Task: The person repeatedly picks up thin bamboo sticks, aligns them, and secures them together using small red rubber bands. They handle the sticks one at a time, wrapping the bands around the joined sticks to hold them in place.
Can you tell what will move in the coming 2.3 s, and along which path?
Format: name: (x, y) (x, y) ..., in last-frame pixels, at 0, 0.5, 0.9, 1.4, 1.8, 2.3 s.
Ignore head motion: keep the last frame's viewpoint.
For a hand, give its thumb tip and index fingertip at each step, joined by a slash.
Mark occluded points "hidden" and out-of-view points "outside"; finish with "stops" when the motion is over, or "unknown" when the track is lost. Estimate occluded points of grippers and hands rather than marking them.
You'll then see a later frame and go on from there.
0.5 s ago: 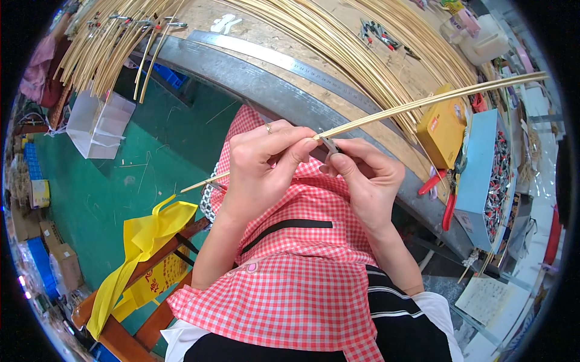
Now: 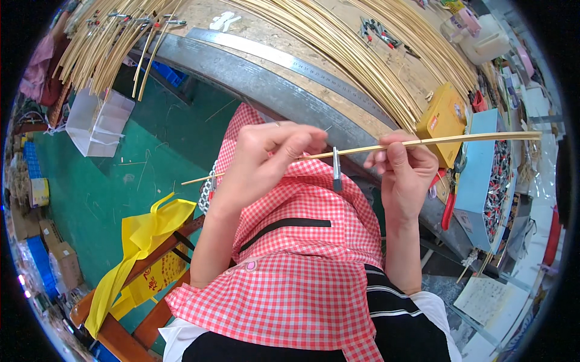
thin bundle of bamboo sticks: (362, 149) (367, 173) (366, 165) (359, 188) (349, 138) (339, 127)
small metal clip with red tips: (336, 169) (319, 174) (303, 179) (282, 186) (252, 162) (253, 156)
left hand: (309, 141)/(318, 137) (330, 178)/(340, 164) (317, 170)/(324, 161) (327, 186)/(334, 177) (300, 154)/(305, 149) (296, 142)/(301, 140)
right hand: (391, 144)/(381, 137) (309, 179)/(307, 166) (389, 164)/(394, 149) (361, 193)/(366, 183) (410, 63)/(400, 54) (410, 45)/(409, 42)

